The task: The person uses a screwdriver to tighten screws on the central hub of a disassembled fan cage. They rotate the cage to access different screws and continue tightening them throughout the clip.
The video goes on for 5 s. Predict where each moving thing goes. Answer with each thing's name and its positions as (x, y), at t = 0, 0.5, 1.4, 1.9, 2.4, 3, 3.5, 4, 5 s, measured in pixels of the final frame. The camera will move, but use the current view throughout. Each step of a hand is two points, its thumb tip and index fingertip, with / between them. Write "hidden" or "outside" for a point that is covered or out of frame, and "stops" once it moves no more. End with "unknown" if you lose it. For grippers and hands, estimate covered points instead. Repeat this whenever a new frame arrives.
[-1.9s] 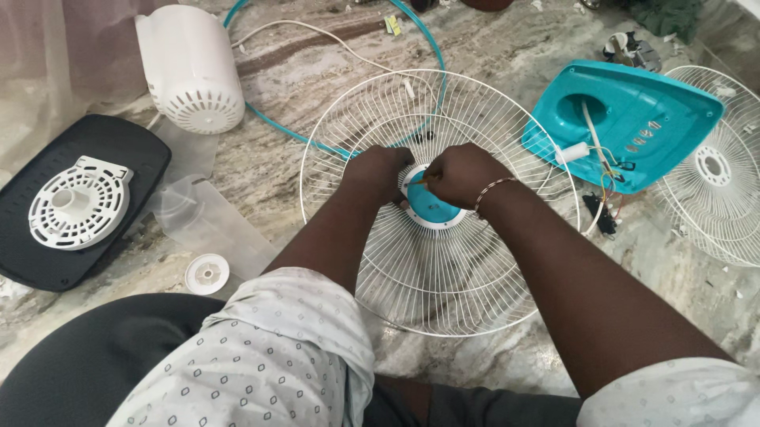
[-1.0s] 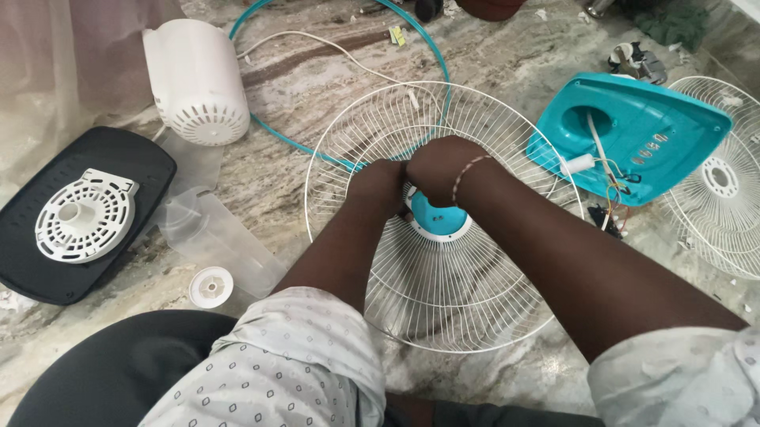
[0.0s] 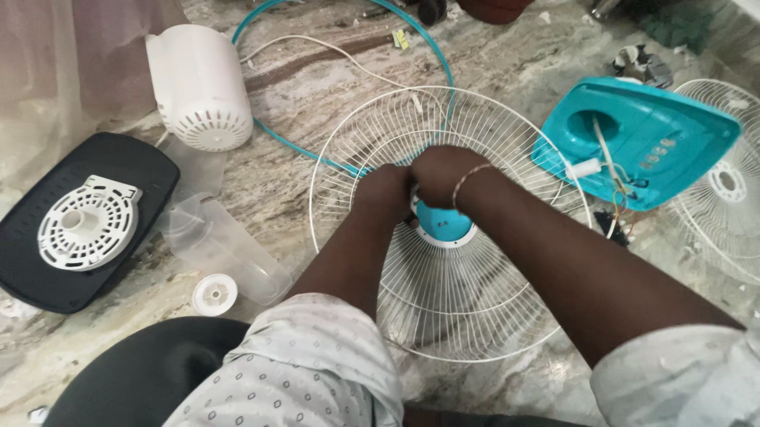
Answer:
small yellow-handled screwdriver: hidden hidden (436, 204) (488, 213) (500, 204) (494, 183) (501, 174) (494, 184) (490, 176)
left hand: (407, 220)/(414, 185) (407, 203)/(414, 183) (412, 230)/(424, 185) (427, 198)/(435, 196) (445, 231)/(442, 224) (486, 175)/(474, 180) (489, 173)/(477, 181) (458, 196)/(464, 189) (454, 187)/(453, 189)
right hand: (429, 193)/(424, 190) (433, 196)/(430, 189) (442, 212)/(454, 219) (489, 220)/(492, 224) (498, 209)/(500, 213) (478, 191)/(480, 186) (487, 180)/(487, 176) (487, 194)/(486, 197) (488, 187)/(484, 189)

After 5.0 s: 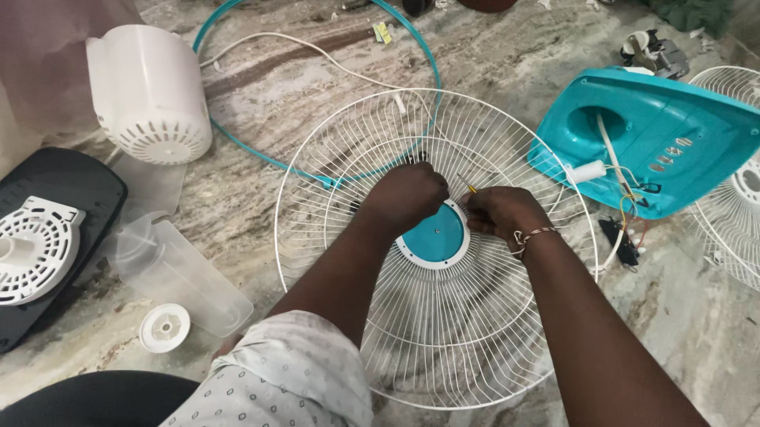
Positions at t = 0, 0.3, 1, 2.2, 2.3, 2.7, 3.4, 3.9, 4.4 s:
small yellow-handled screwdriver: (471, 189) (470, 186) (461, 186) (454, 199) (458, 196) (453, 184) (450, 179) (449, 179) (459, 177)
left hand: (431, 202)/(431, 203) (431, 201)/(430, 201) (429, 197)/(431, 194) (419, 198)/(421, 197) (415, 197)/(416, 197) (416, 198)/(419, 196) (412, 196)/(417, 193) (417, 195)/(420, 194) (428, 218)/(427, 216)
right hand: (470, 200)/(466, 203) (467, 197)/(465, 200) (455, 196)/(456, 200) (442, 210)/(451, 209) (443, 207)/(446, 212) (444, 194)/(445, 195) (446, 194)/(450, 196) (444, 193)/(448, 194) (450, 191)/(453, 190)

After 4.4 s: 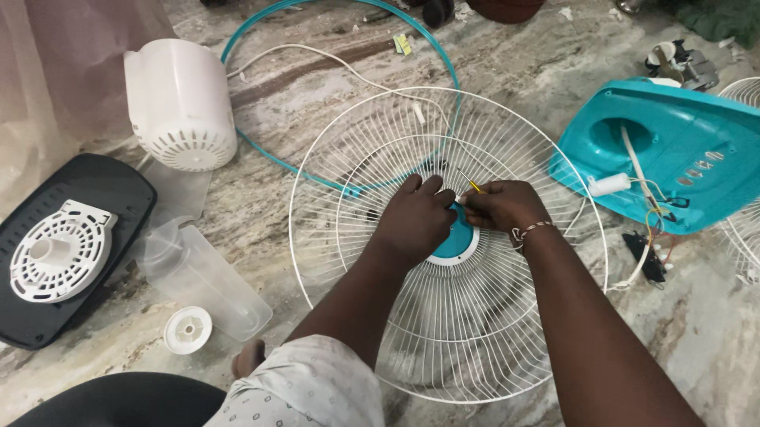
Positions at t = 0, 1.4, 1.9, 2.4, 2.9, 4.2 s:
small yellow-handled screwdriver: (475, 186) (473, 194) (474, 203) (472, 204) stops
left hand: (443, 227)/(442, 225) (452, 244)/(443, 215) (444, 252)/(439, 224) stops
right hand: (466, 200)/(468, 199) (462, 201)/(467, 187) (466, 210)/(471, 192) (466, 221)/(470, 200) stops

